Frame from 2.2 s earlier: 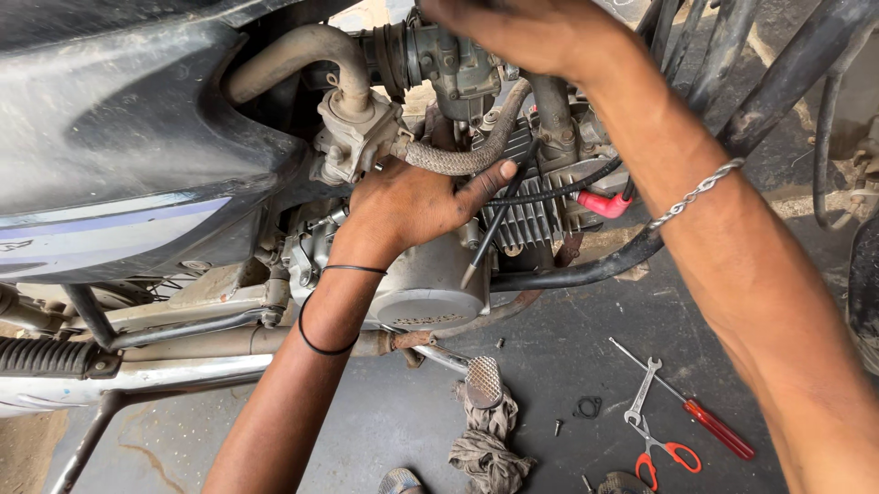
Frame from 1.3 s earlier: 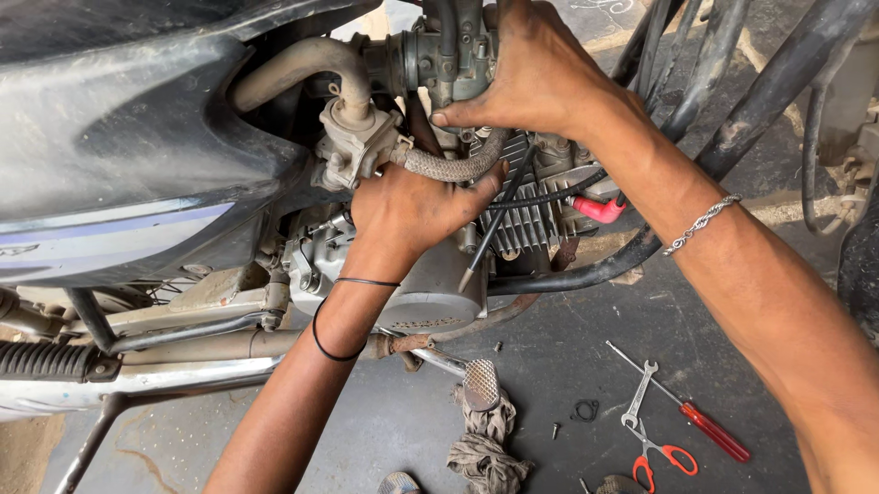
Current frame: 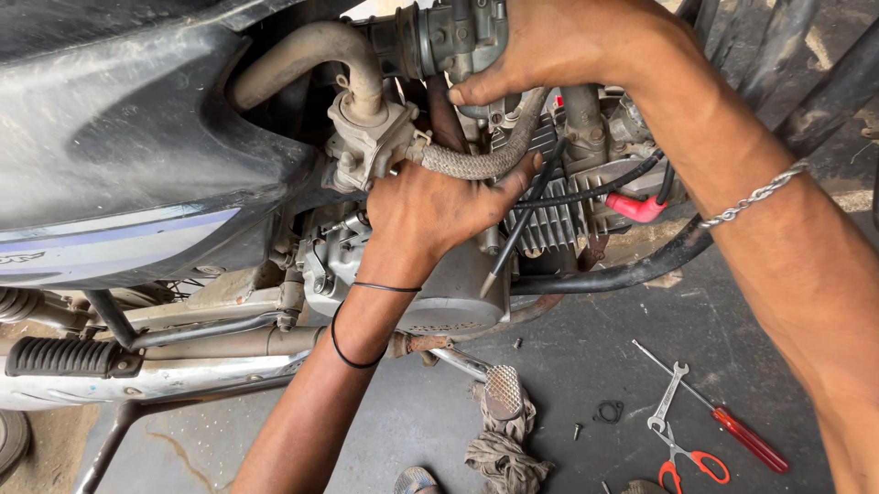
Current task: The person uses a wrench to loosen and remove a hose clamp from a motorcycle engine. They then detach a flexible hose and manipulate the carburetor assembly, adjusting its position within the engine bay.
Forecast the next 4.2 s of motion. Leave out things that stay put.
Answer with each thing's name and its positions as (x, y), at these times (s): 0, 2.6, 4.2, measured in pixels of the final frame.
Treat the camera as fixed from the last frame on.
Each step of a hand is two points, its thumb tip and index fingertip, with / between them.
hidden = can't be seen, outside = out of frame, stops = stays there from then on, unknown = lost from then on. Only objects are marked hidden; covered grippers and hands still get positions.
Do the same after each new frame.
right hand: (468, 99)/(499, 31) (477, 107)/outside (454, 73)/(492, 28)

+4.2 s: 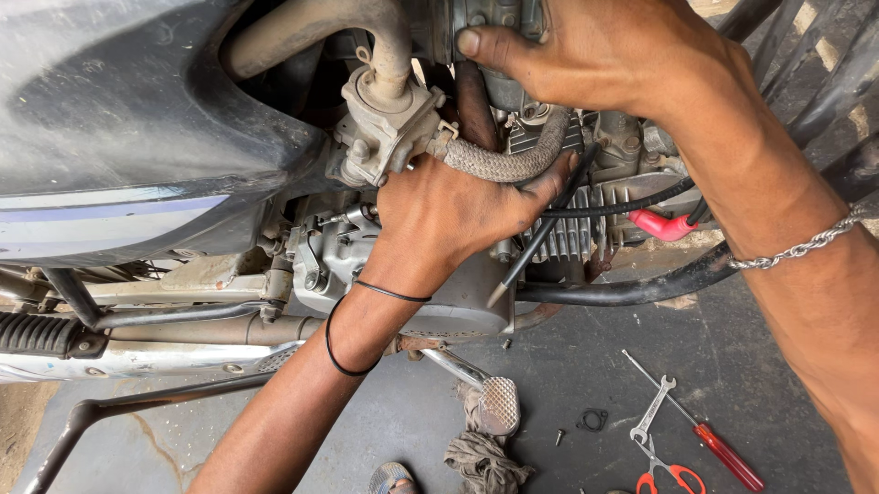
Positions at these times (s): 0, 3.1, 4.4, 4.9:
grey metal carburetor: (500, 25) (496, 39) (530, 27) (537, 38)
left hand: (568, 171)/(450, 60) (472, 187)/(485, 142) (512, 101)/(527, 66) (519, 103)/(540, 69)
right hand: (478, 58)/(524, 12) outside (503, 48)/outside (537, 59)/outside

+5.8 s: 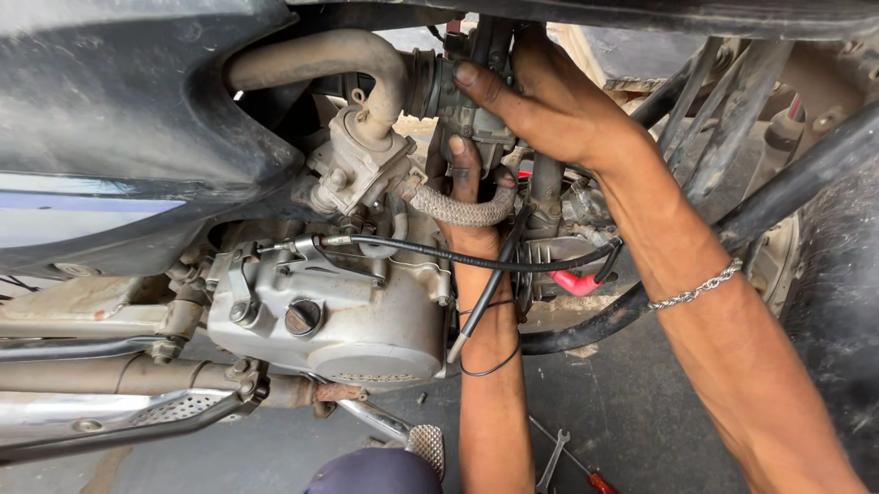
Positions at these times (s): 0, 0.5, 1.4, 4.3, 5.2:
left hand: (461, 142)/(466, 128) (460, 132)/(477, 124) (459, 145)/(461, 131) (479, 96)/(480, 68) (473, 95)/(486, 86)
right hand: (466, 85)/(455, 35) (468, 51)/(464, 24) (482, 62)/(507, 63) unknown

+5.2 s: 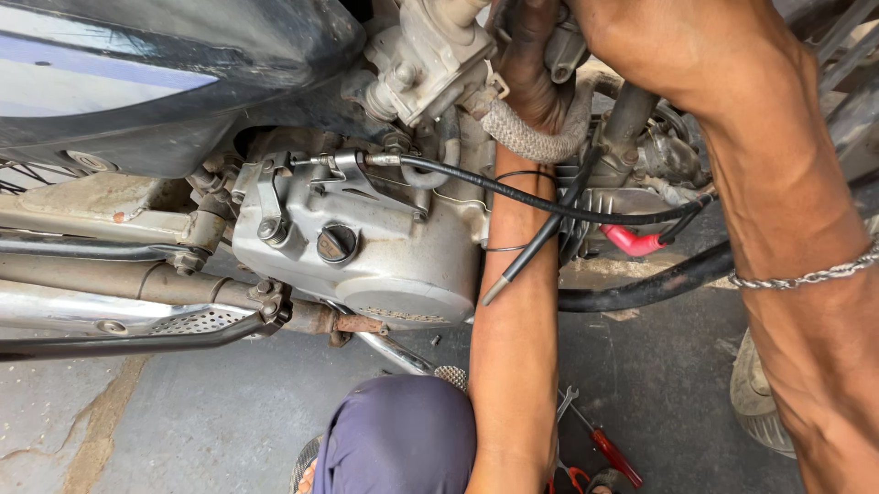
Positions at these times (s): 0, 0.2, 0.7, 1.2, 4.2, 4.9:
grey metal carburetor: (567, 30) (567, 17) (575, 14) (549, 22) (550, 19) (557, 7)
left hand: (551, 2)/outside (546, 3)/outside (580, 81)/(532, 33) (576, 89)/(488, 12) (523, 67)/(506, 33) (558, 80)/(483, 32)

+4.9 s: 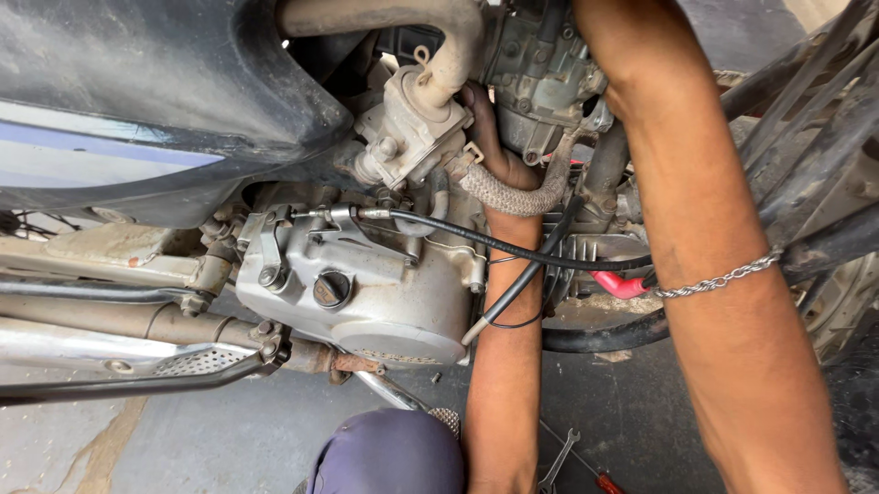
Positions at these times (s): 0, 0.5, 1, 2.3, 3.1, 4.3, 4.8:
grey metal carburetor: (540, 71) (538, 69) (538, 66) (513, 105) (521, 77) (525, 76) (518, 78)
left hand: (545, 134)/(473, 92) (551, 126)/(474, 84) (576, 128)/(504, 94) (555, 121)/(510, 106) (466, 94)/(473, 69) (465, 107)/(500, 91) (466, 103)/(502, 86)

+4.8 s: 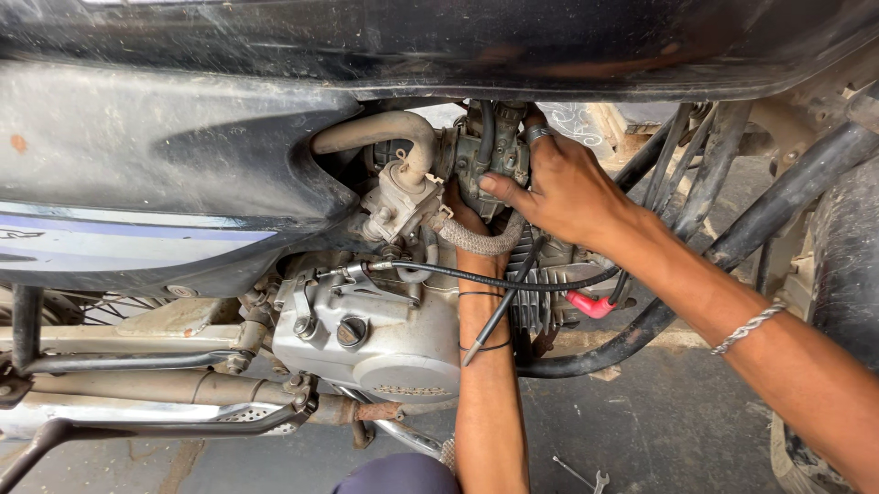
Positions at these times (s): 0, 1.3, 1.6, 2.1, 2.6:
left hand: (450, 177)/(478, 161) (425, 197)/(455, 170) (442, 175)/(461, 144) (443, 188)/(456, 164) (525, 196)/(465, 179)
right hand: (488, 190)/(526, 156) (473, 134)/(509, 87) (463, 145)/(489, 109) (495, 108)/(489, 87) (453, 122)/(458, 92)

